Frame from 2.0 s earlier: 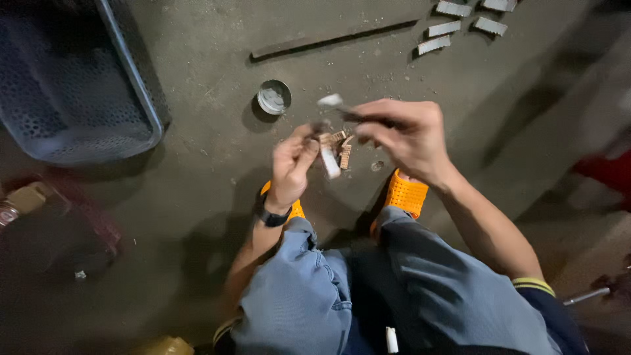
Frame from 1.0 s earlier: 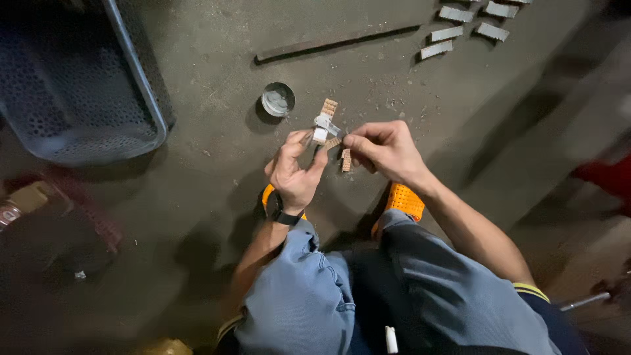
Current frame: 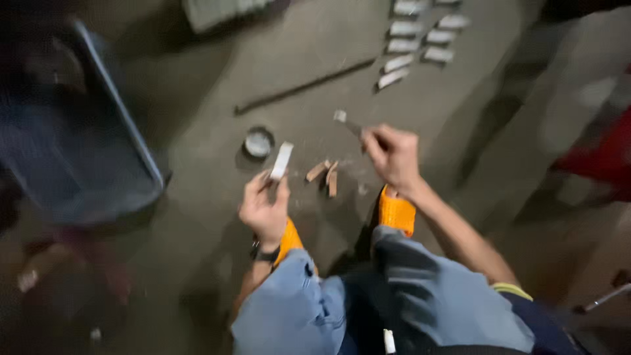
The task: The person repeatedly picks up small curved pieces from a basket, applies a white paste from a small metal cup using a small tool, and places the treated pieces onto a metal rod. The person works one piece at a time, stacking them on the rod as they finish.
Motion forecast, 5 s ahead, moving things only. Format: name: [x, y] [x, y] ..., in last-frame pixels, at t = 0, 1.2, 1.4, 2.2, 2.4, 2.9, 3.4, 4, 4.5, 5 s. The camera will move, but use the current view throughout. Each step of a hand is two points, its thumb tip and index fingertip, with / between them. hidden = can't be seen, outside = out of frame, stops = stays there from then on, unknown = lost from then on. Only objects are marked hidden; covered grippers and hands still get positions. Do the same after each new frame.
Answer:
small metal spatula: [355, 129] [373, 147] [376, 132] [328, 168] [340, 149] [342, 150] [343, 144] [321, 150] [338, 147] [340, 161]
curved tan lining piece: [317, 171] [317, 171] [317, 171] [312, 154] [311, 154] [318, 158] [319, 157] [323, 179] [316, 153] [315, 151]
left hand: [285, 181]/[270, 176] [291, 90]/[279, 105] [304, 183]/[300, 173] [312, 177]/[301, 182] [311, 175]/[301, 181] [319, 177]/[310, 176] [307, 165]/[302, 155] [317, 166]/[319, 154] [319, 171]/[306, 166] [317, 169]/[304, 173]
right hand: [364, 134]/[363, 140] [375, 153]/[378, 147] [377, 137]/[380, 128] [332, 172]/[336, 183] [348, 153]/[351, 161] [349, 153]/[349, 162] [353, 151]/[347, 150] [325, 163]/[326, 157] [344, 151]/[343, 160] [349, 162]/[349, 168]

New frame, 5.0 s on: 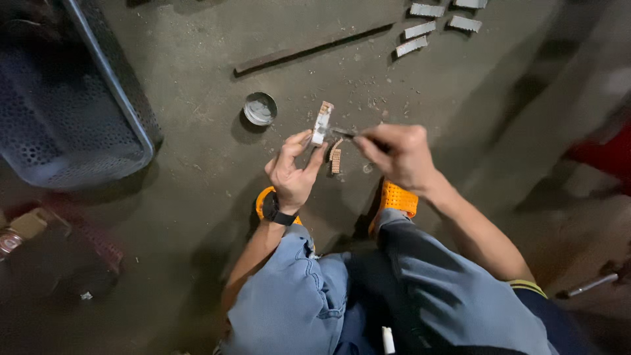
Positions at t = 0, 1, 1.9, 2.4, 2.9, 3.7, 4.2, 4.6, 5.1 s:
small metal spatula: [350, 136] [357, 145] [384, 124] [377, 129] [358, 149] [363, 135] [393, 113] [348, 118] [346, 143]
curved tan lining piece: [322, 123] outside hidden hidden hidden hidden hidden hidden hidden
curved tan lining piece: [334, 146] [334, 146] [327, 169] [323, 183] [331, 131] [340, 139] [335, 144] [345, 153] [331, 125]
left hand: [324, 144]/[309, 148] outside [345, 149]/[339, 136] [321, 177]/[323, 166] [335, 154]/[319, 150] [339, 157]/[330, 156] [320, 152]/[319, 138] [335, 152]/[327, 127] [325, 146]/[316, 144]
right hand: [360, 138]/[360, 145] [361, 151]/[360, 150] [385, 131]/[388, 124] [386, 132]/[387, 127] [366, 151]/[364, 165] [373, 141]/[371, 148] [391, 132]/[389, 130] [353, 137]/[357, 130] [353, 148]/[354, 156]

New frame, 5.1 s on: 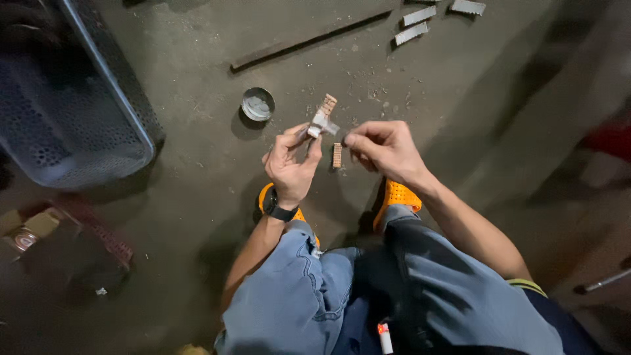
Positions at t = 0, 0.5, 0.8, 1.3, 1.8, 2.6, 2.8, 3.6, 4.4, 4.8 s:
small metal spatula: [339, 133] [348, 121] [339, 126] [346, 124] [344, 129] [375, 98] [410, 122] [360, 118] [300, 145] [312, 160]
small metal cup of paste: [257, 105] [257, 105] [257, 105] [257, 105] [257, 105] [257, 105] [257, 105] [257, 105] [287, 146] [297, 156]
curved tan lining piece: [322, 115] [318, 115] [322, 117] [319, 118] [318, 116] [311, 111] [351, 73] [412, 53] stops
left hand: [318, 137]/[308, 135] [314, 136]/[304, 138] [314, 138]/[305, 141] [314, 138]/[303, 143] [312, 138]/[303, 145] [307, 133]/[297, 127] [341, 94]/[336, 79] [268, 128]/[214, 106] [266, 146]/[287, 123] [281, 159]/[306, 132]
right hand: [346, 138]/[348, 146] [353, 131]/[357, 131] [344, 131]/[348, 126] [352, 130]/[355, 140] [356, 130]/[359, 142] [380, 106]/[385, 121] [414, 131]/[412, 140] [363, 128]/[366, 122] [321, 145]/[320, 149] [317, 161]/[322, 163]

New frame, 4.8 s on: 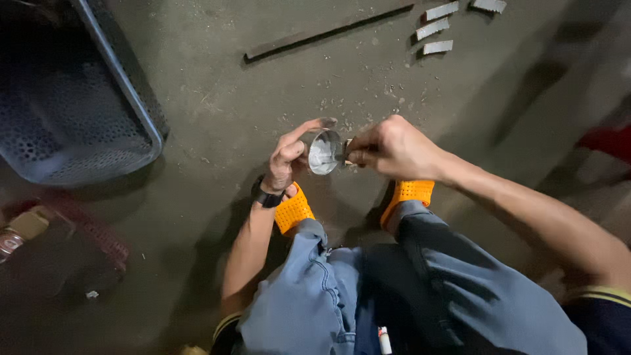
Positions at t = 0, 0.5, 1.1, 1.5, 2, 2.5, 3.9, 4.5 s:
small metal spatula: [341, 156] [357, 121] [344, 106] [360, 105] [345, 128] [342, 122] [340, 92] [338, 130]
small metal cup of paste: [321, 151] [318, 114] [314, 98] stops
curved tan lining piece: [348, 151] [348, 151] [348, 151] [347, 153] [300, 128] [310, 122] [334, 136] [322, 116]
left hand: [302, 155]/[325, 127] [330, 133]/[297, 94] [325, 158]/[323, 151] [340, 150]/[343, 147] [307, 148]/[287, 144] [316, 146]/[300, 154] [328, 144]/[309, 119] [324, 139]/[311, 141]
right hand: [348, 157]/[351, 159] [365, 127]/[364, 120] [355, 108]/[356, 97] [373, 105]/[375, 96] [361, 141]/[352, 139] [352, 129]/[360, 142] [342, 118]/[347, 110] [347, 137]/[346, 146]

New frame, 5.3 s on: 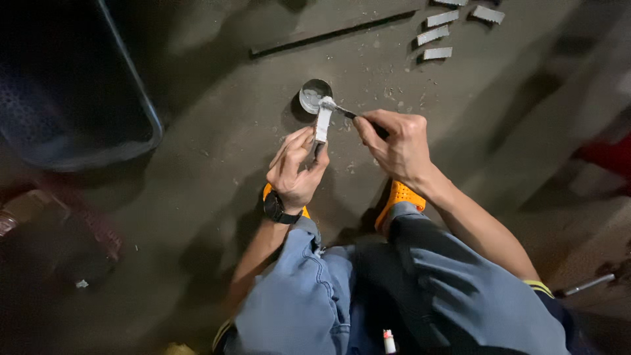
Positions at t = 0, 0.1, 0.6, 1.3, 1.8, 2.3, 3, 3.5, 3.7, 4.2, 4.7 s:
small metal spatula: [347, 113] [349, 111] [361, 145] [373, 149] [407, 69] outside outside outside outside outside [350, 117]
curved tan lining piece: [323, 120] [325, 121] [360, 81] hidden hidden hidden hidden hidden hidden hidden hidden
left hand: [324, 140]/[314, 139] [324, 141]/[315, 142] [341, 103]/[335, 84] [422, 58]/[428, 37] [217, 130]/[226, 136] outside outside outside outside outside [89, 82]/[80, 81]
right hand: [356, 120]/[358, 125] [359, 116]/[359, 124] [366, 152]/[371, 147] [373, 157]/[377, 150] [411, 73]/[411, 71] outside outside outside outside outside [349, 125]/[350, 118]

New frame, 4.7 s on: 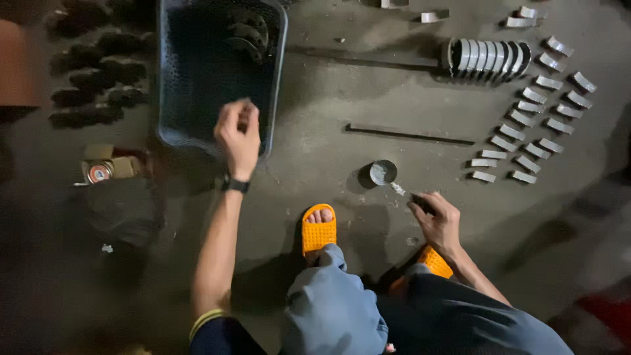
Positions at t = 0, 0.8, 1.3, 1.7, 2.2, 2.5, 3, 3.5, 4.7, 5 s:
small metal spatula: [412, 197] [443, 189] [477, 199] [453, 198] [455, 204] [454, 199] [466, 199] [496, 195] [481, 207] [425, 186]
curved metal brake shoe: hidden [310, 155] [437, 175] [445, 181] [440, 180] [444, 185] [450, 198] [449, 195] [470, 131] [470, 131]
left hand: [254, 108]/[250, 106] [310, 169]/[316, 165] [433, 204]/[431, 190] [443, 209]/[435, 201] [436, 207]/[426, 201] [436, 210]/[432, 204] [434, 218]/[433, 209] [438, 222]/[438, 211] [434, 162]/[426, 161] [276, 77]/[272, 83]
right hand: [409, 202]/[412, 198] [442, 194]/[452, 184] [492, 204]/[482, 211] [460, 201]/[459, 208] [463, 208]/[464, 210] [466, 203]/[464, 207] [476, 205]/[473, 211] [493, 203]/[496, 200] [476, 214]/[477, 210] [422, 194]/[426, 188]

